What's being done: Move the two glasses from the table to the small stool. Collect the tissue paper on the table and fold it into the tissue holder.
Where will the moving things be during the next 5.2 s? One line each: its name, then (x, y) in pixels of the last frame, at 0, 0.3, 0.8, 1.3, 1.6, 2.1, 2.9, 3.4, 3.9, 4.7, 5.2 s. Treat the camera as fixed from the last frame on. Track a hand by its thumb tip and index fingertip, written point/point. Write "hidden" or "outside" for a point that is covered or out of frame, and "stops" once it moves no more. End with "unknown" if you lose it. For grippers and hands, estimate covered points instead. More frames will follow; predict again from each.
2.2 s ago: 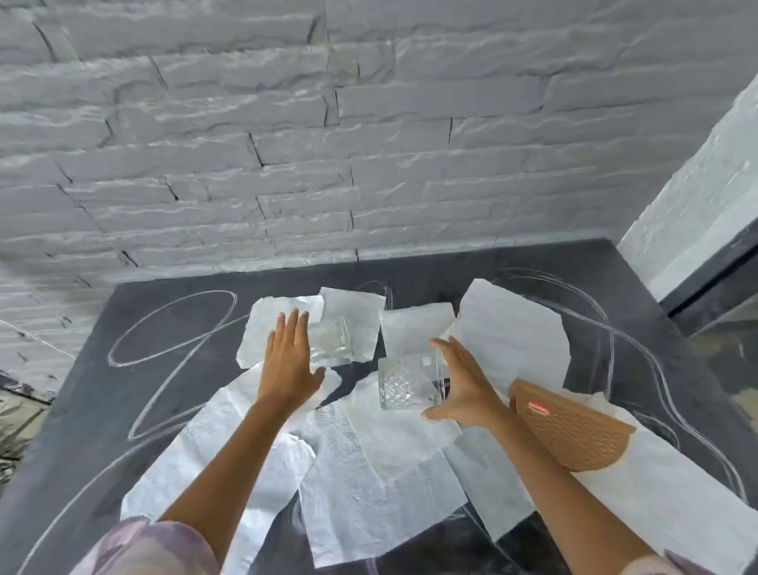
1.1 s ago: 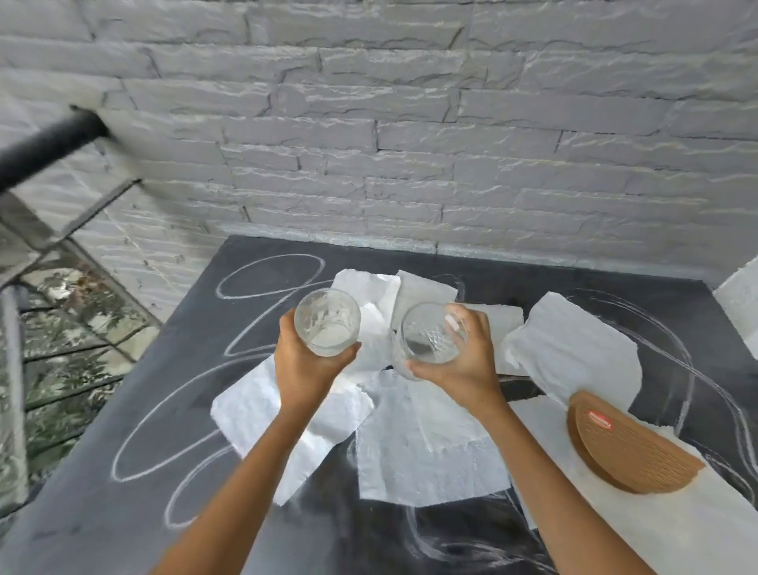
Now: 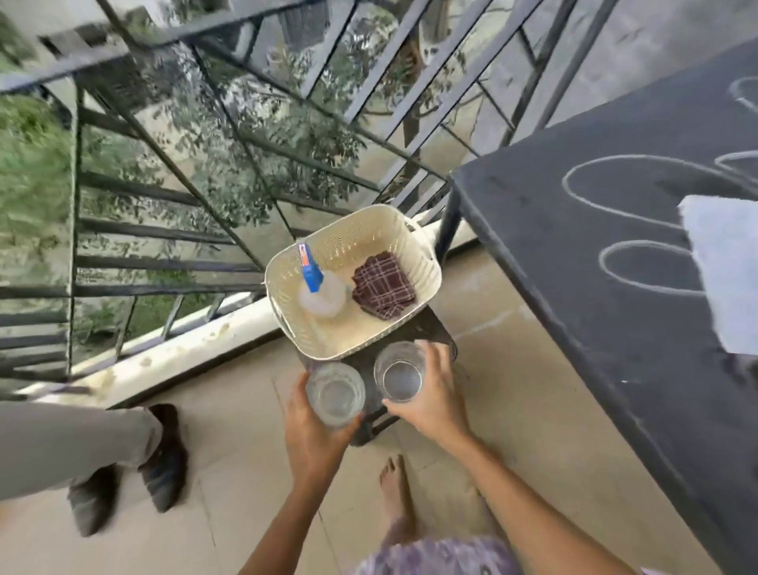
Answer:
clear drinking glass: (335, 395) (334, 385) (333, 384) (323, 412) hidden hidden hidden hidden hidden hidden hidden
patterned clear drinking glass: (402, 372) (384, 368) (379, 366) (377, 388) (377, 388) hidden hidden hidden hidden hidden hidden
left hand: (365, 414)/(313, 371) (359, 403)/(319, 366) (363, 411)/(314, 366) (435, 301)/(389, 249) outside unknown
right hand: (381, 402)/(411, 343) (368, 394)/(393, 342) (362, 392)/(390, 336) (432, 304)/(483, 247) outside unknown

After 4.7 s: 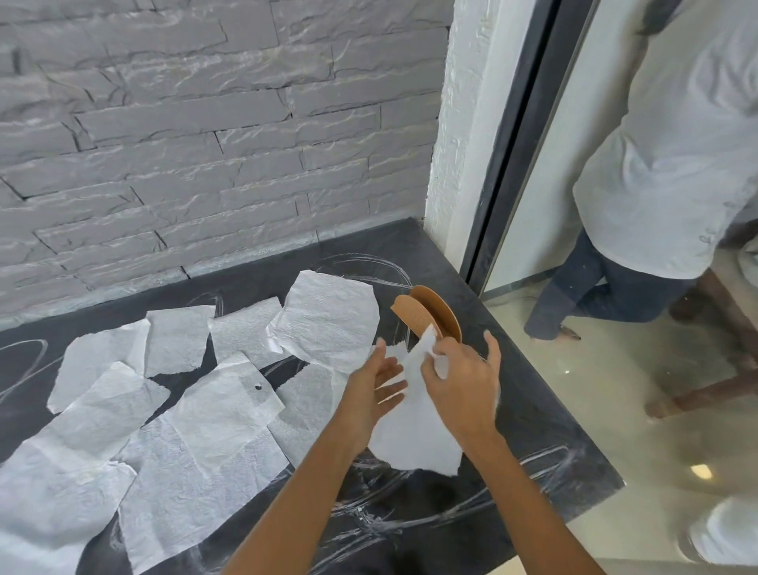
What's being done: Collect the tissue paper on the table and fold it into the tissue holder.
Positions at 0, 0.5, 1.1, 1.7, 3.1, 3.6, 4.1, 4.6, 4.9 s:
white tissue paper stack: (417, 409) (363, 375) (328, 434) (315, 421) (259, 400) (250, 402) (248, 414) (258, 421) (238, 432)
white tissue sheet: (327, 318) (327, 318) (327, 318) (327, 318) (329, 309) (325, 310) (316, 340) (287, 370) hidden
white tissue sheet: (308, 409) (346, 395) (394, 379) (379, 386) (298, 415) stops
left hand: (385, 340)/(400, 355) (325, 384)/(341, 380) (262, 396)/(284, 388) (254, 397)/(279, 387) (208, 387)/(230, 375) (191, 394)/(220, 382) (185, 401)/(211, 387) (193, 389)/(232, 382) (199, 402)/(223, 396)
right hand: (424, 344)/(429, 346) (320, 425)/(320, 404) (401, 394)/(405, 388) (353, 372)/(396, 357) (331, 345)/(327, 329) (321, 327)/(321, 336) (318, 319)/(315, 326) (241, 377)/(237, 385) (206, 441)/(212, 424)

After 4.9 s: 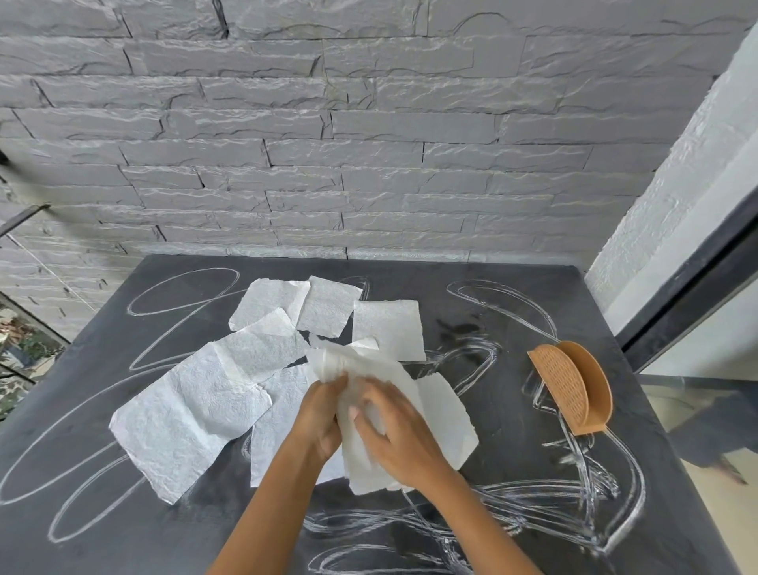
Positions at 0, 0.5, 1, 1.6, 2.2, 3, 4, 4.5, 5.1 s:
white tissue paper stack: (370, 413) (357, 426) (358, 424) (339, 406) (312, 374) (300, 360) (276, 393) (272, 386) (258, 396)
white tissue sheet: (448, 421) (431, 430) (442, 364) (367, 372) hidden hidden hidden hidden hidden
small white tissue sheet: (390, 328) (390, 328) (390, 328) (390, 328) (391, 331) (315, 347) hidden hidden hidden
white tissue sheet with a hole: (359, 372) (359, 372) (359, 372) (359, 372) (359, 372) (359, 372) (351, 371) (262, 357) hidden
large white tissue sheet: (282, 421) (282, 421) (282, 421) (282, 421) (282, 421) (282, 421) (282, 421) (282, 421) (335, 421)
left hand: (350, 372)/(368, 376) (330, 388)/(343, 385) (334, 387)/(348, 383) (313, 372)/(328, 365) (291, 345)/(307, 343) (273, 335)/(294, 348) (257, 370)/(272, 365) (246, 348)/(266, 363) (233, 378)/(249, 373)
right hand: (354, 410)/(356, 396) (464, 417)/(464, 418) (444, 347)/(443, 349) (380, 348)/(376, 351) (420, 345)/(427, 345) (267, 367)/(272, 364) (399, 361)/(393, 367) (249, 384)/(251, 366) (366, 417)/(373, 418)

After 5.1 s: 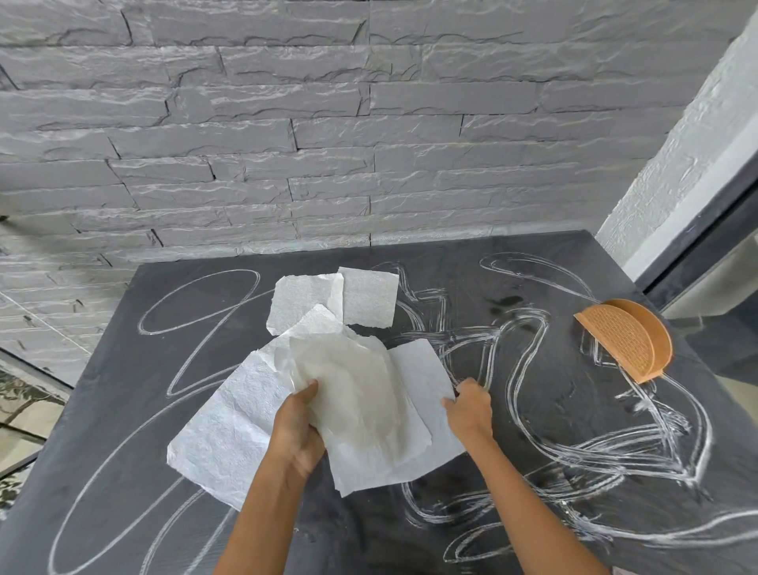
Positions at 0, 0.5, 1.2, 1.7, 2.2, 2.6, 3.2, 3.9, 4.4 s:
white tissue paper stack: (353, 397) (361, 403) (346, 394) (289, 433) (273, 443) (267, 439) (285, 383) (274, 377) (294, 370)
large white tissue sheet: (424, 409) (443, 378) (351, 388) hidden hidden hidden hidden hidden hidden
white tissue sheet: (298, 336) (298, 336) (298, 336) (298, 336) (319, 350) (354, 312) (281, 344) hidden hidden
small white tissue sheet: (370, 296) (370, 296) (370, 296) (370, 296) (370, 296) (370, 296) (370, 296) (388, 295) (313, 351)
left hand: (323, 383)/(337, 375) (330, 381)/(343, 374) (308, 374)/(329, 372) (247, 420)/(262, 410) (230, 434)/(248, 422) (229, 424)/(246, 413) (262, 364)/(282, 357) (255, 360)/(270, 353) (260, 343)/(297, 342)
right hand: (447, 400)/(454, 400) (479, 333)/(479, 330) (336, 388)/(336, 384) (377, 395)/(388, 395) (359, 368)/(351, 370) (370, 341)/(374, 353) (295, 351)/(294, 357) (383, 314)/(385, 320) (289, 369)/(286, 371)

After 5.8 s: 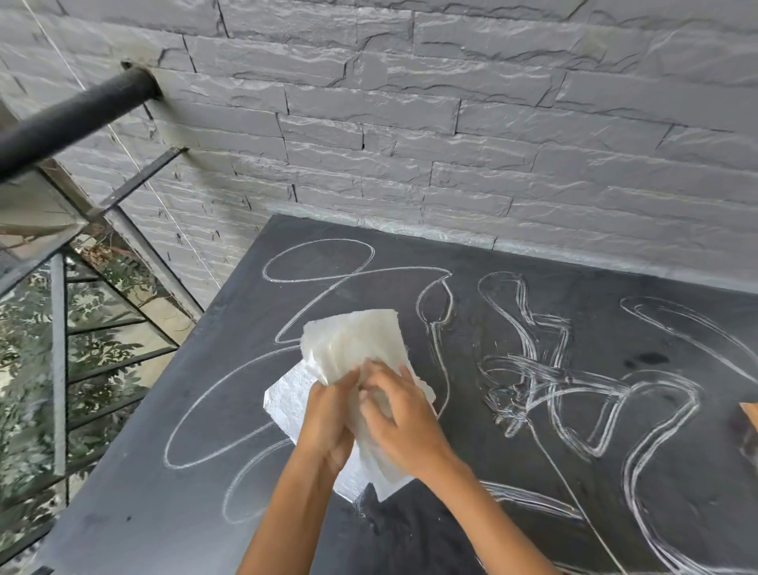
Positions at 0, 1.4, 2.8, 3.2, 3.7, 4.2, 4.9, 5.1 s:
white tissue paper stack: (365, 385) (379, 393) (730, 487) outside outside outside outside outside
large creased white tissue sheet: (302, 413) (388, 429) hidden hidden hidden hidden hidden hidden
left hand: (354, 366)/(376, 365) (372, 351)/(407, 377) (653, 451)/(638, 393) (739, 455)/(736, 444) outside outside outside outside/(757, 367)
right hand: (364, 389)/(360, 386) (361, 436)/(364, 408) outside outside outside outside outside outside

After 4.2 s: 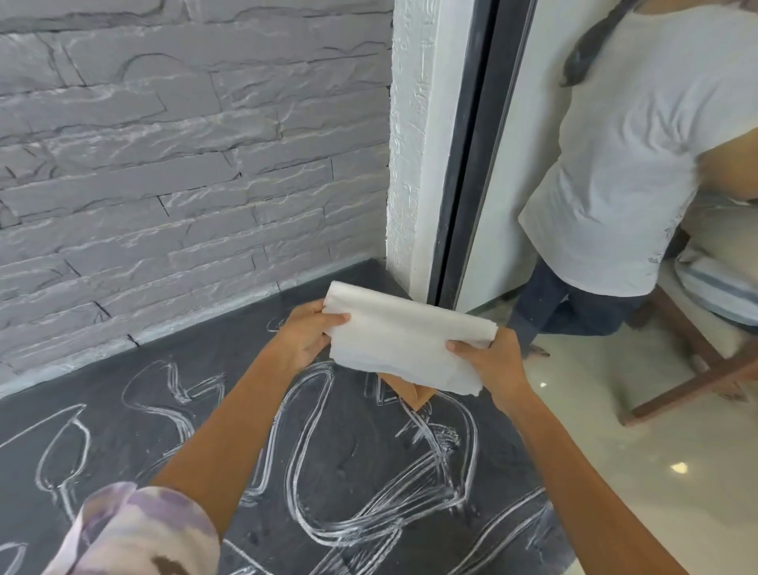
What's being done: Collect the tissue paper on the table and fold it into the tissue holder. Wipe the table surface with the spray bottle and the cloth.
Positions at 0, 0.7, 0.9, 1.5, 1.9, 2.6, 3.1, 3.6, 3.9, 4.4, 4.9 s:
brown tissue holder: (409, 389) (409, 389) (409, 389) (409, 389) (396, 371) (350, 392) outside outside outside outside hidden
white tissue paper stack: (407, 339) (403, 342) (404, 347) (401, 350) (399, 352) (343, 376) outside outside outside outside outside
left hand: (355, 323)/(354, 308) (364, 328)/(359, 316) (364, 335)/(356, 325) (346, 326)/(340, 310) (376, 371)/(374, 361) (329, 418)/(342, 369) outside unknown
right hand: (447, 344)/(461, 328) (428, 366)/(438, 358) (428, 373)/(436, 363) (419, 384)/(441, 357) (407, 344)/(419, 332) (356, 374)/(351, 388) outside outside outside outside outside

